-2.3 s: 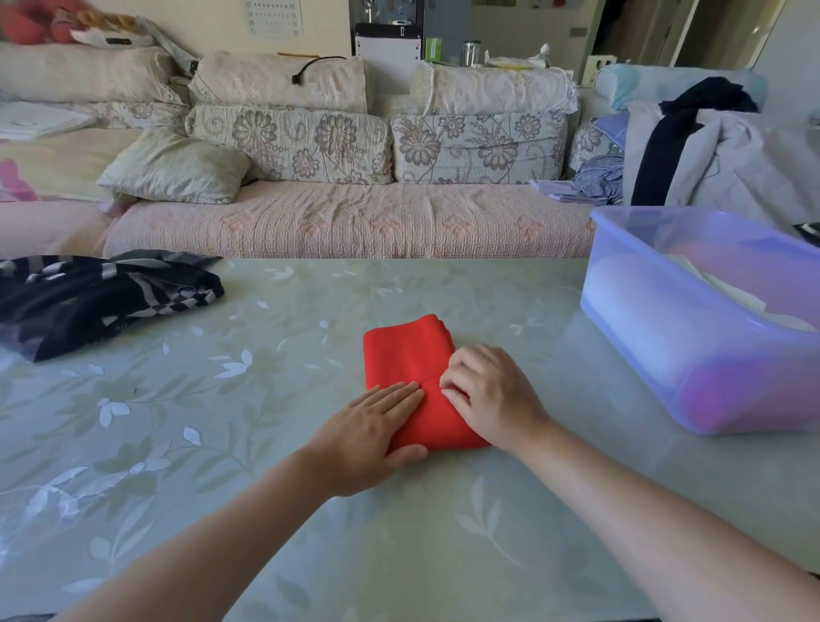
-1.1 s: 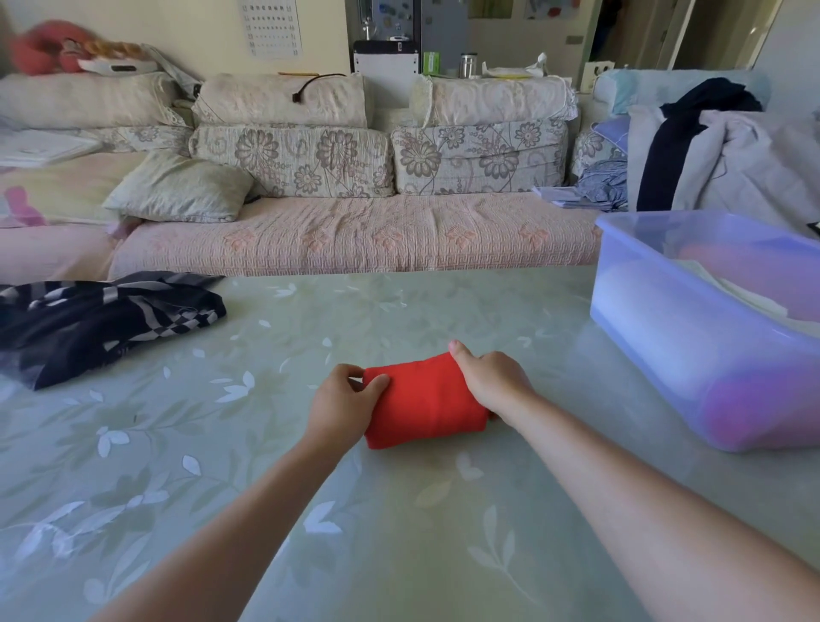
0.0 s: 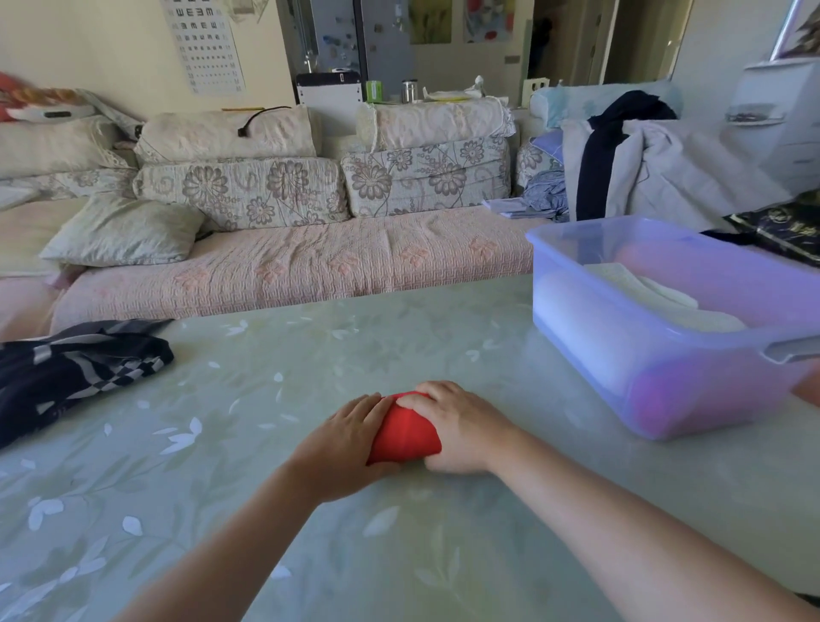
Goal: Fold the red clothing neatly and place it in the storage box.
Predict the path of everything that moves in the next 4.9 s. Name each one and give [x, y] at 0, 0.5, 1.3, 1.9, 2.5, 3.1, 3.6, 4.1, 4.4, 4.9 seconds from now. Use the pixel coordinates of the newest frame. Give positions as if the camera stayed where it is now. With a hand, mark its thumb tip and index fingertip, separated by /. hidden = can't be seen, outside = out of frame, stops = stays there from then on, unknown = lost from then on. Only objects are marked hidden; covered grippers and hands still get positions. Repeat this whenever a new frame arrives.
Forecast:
red clothing: [406, 430] [546, 422] [545, 439] [558, 421] [515, 443] [662, 197] [590, 273] [587, 290] [581, 286] [586, 275]
left hand: [403, 462]/[391, 388] [534, 418]/[532, 385] [520, 403]/[497, 416] [507, 416]/[530, 388] [493, 448]/[517, 417] [606, 223]/[602, 162] [577, 245]/[570, 223] [554, 266]/[556, 262] [538, 304]/[549, 278] [551, 227]/[537, 212]
right hand: [427, 456]/[400, 397] [549, 444]/[547, 388] [551, 455]/[574, 428] [558, 444]/[545, 382] [531, 463]/[521, 423] [699, 186]/[689, 160] [596, 256]/[588, 261] [572, 270]/[557, 268] [572, 274]/[555, 265] [578, 227]/[560, 227]

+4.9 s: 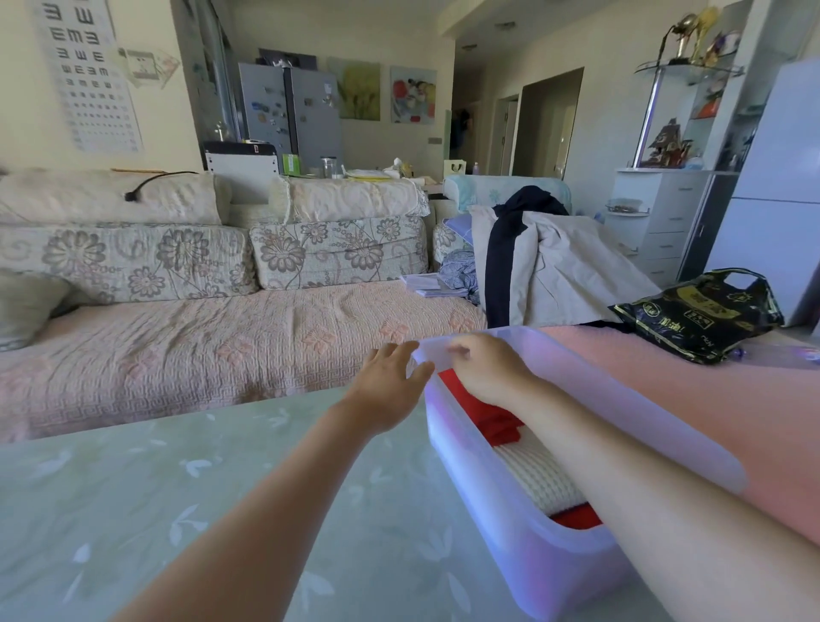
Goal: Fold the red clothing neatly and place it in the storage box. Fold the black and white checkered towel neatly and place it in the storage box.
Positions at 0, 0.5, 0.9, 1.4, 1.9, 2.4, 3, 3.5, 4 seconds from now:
left hand: [425, 361]/[414, 337] [26, 512]/[46, 502] outside outside outside outside outside outside outside
right hand: [457, 355]/[441, 350] [83, 502]/[89, 502] outside outside outside outside outside outside [266, 589]/[254, 576]

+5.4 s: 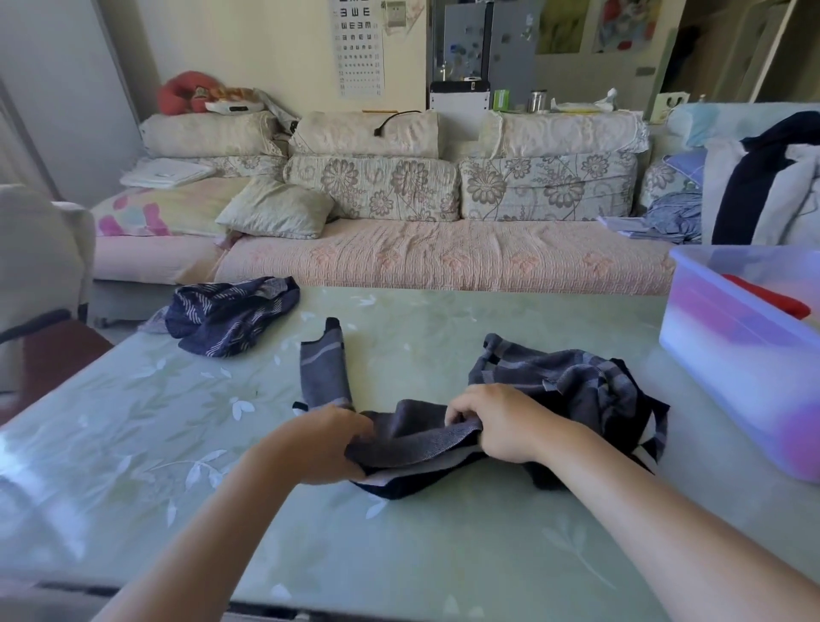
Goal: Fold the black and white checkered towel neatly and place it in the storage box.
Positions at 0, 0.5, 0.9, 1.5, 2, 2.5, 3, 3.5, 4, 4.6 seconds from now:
black and white checkered towel: [493, 417] [470, 456] [464, 448] [459, 423] [452, 447] [446, 437] [433, 438] [415, 435] [419, 439] [418, 428]
left hand: [365, 470]/[368, 450] [329, 458]/[338, 468] [318, 429]/[319, 407] [284, 458]/[315, 451] [272, 441]/[275, 451] [283, 471]/[296, 487] [260, 422]/[274, 396] [239, 395]/[251, 389] [254, 415]/[260, 409] [284, 413]/[280, 398]
right hand: [488, 428]/[450, 435] [407, 444]/[414, 474] [409, 425]/[413, 407] [372, 484]/[382, 473] [363, 467]/[376, 474] [396, 407]/[407, 399] [354, 381]/[338, 382] [362, 379]/[347, 379] [334, 412]/[337, 412] [338, 399]/[347, 384]

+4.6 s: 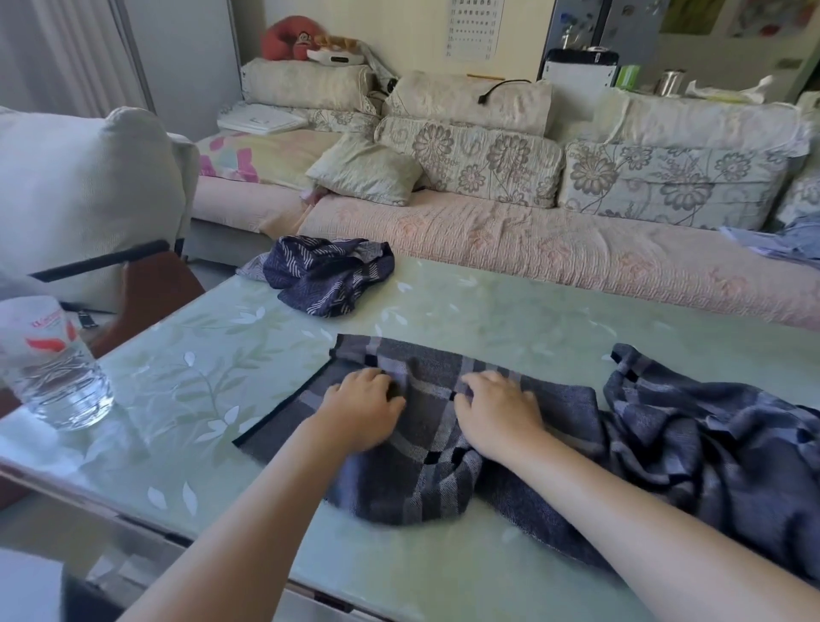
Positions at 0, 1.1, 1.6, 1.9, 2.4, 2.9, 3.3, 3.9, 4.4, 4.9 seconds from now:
black and white checkered towel: [551, 442] [524, 428] [549, 451] [529, 445] [547, 445] [560, 447] [586, 448] [592, 454] [603, 448] [482, 412]
left hand: [398, 394]/[388, 375] [437, 443]/[416, 382] [504, 413]/[505, 385] [573, 404]/[599, 402] [586, 363]/[583, 365] [655, 402]/[647, 399] [719, 507]/[678, 429] [694, 485]/[661, 435] [450, 402]/[436, 382] [272, 396]/[263, 385]
right hand: [460, 390]/[463, 374] [454, 482]/[476, 477] [604, 418]/[586, 416] [673, 402]/[656, 382] [796, 377]/[790, 378] [719, 452]/[707, 410] [797, 478]/[783, 436] [694, 445]/[690, 415] [491, 404]/[482, 385] [341, 336]/[312, 334]

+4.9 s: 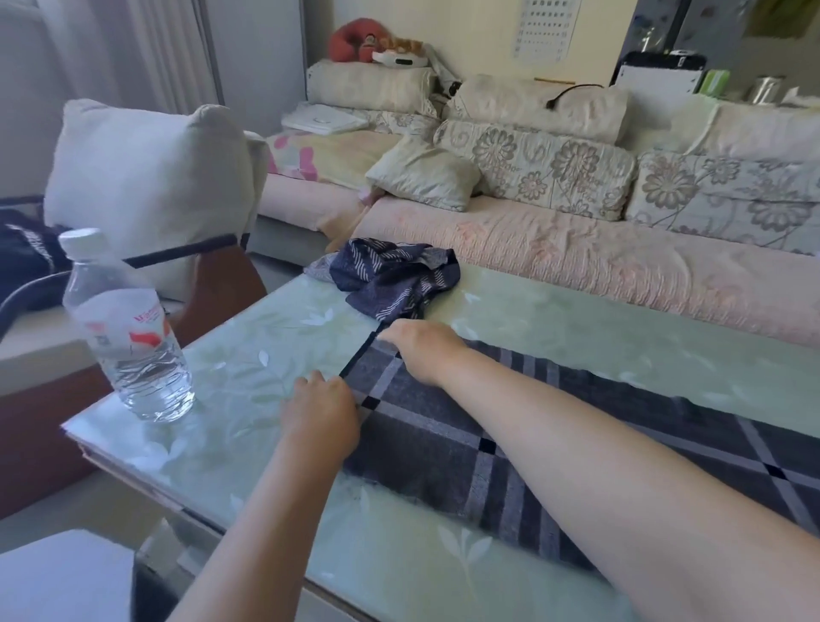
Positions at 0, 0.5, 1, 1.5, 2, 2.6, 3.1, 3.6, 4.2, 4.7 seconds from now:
black and white checkered towel: [577, 449] [573, 451] [741, 517] outside outside outside outside outside [683, 483] [572, 455]
left hand: [347, 407]/[336, 394] [365, 386]/[356, 389] [604, 400]/[596, 409] outside [739, 604]/[712, 520] [686, 539]/[664, 480] [695, 477]/[664, 426] [725, 502]/[692, 441] [551, 451]/[533, 392] [505, 432]/[489, 388]
right hand: [415, 348]/[384, 343] [430, 336]/[413, 340] [673, 363]/[626, 352] outside outside outside [804, 491]/[752, 447] [788, 488]/[781, 458] [646, 486]/[651, 439] [538, 452]/[551, 414]

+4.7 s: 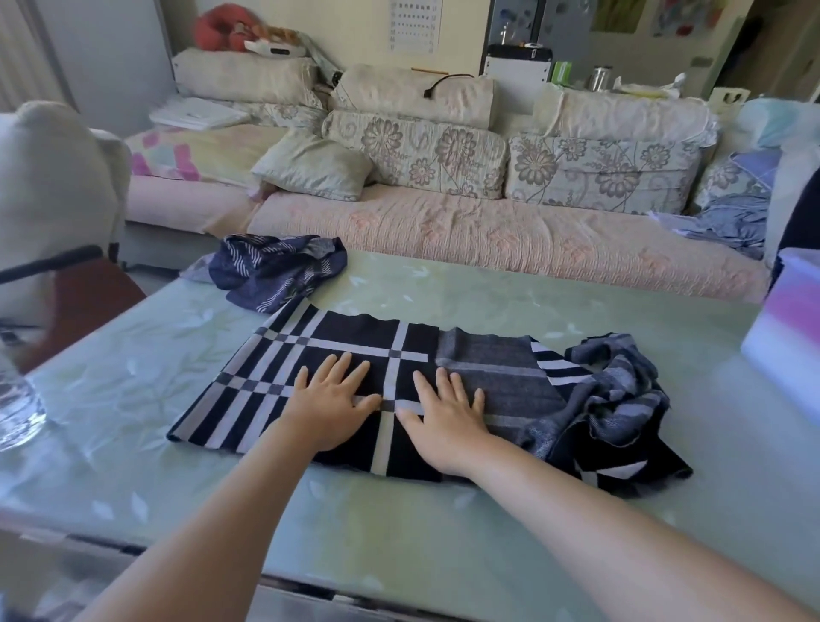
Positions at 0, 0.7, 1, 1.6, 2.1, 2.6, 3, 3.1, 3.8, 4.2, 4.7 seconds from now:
black and white checkered towel: [436, 400] [431, 403] [447, 405] [458, 398] [465, 402] [475, 405] [507, 411] [514, 412] [540, 409] [572, 416] [572, 413]
left hand: [377, 392]/[365, 357] [576, 442]/[560, 430] [590, 364]/[584, 375] [598, 404]/[619, 395] [602, 455]/[594, 405] [638, 495]/[619, 413] [694, 470]/[708, 445] [674, 459]/[693, 467] [720, 384]/[717, 387] [728, 349]/[719, 375] [760, 365]/[769, 329]
right hand: [403, 402]/[418, 369] [631, 432]/[585, 404] [646, 411]/[614, 358] [760, 397]/[753, 342] [722, 385]/[722, 367] [723, 428]/[674, 388] [726, 460]/[703, 391] [724, 451]/[699, 388] [781, 434]/[767, 389] [804, 474]/[812, 471] outside

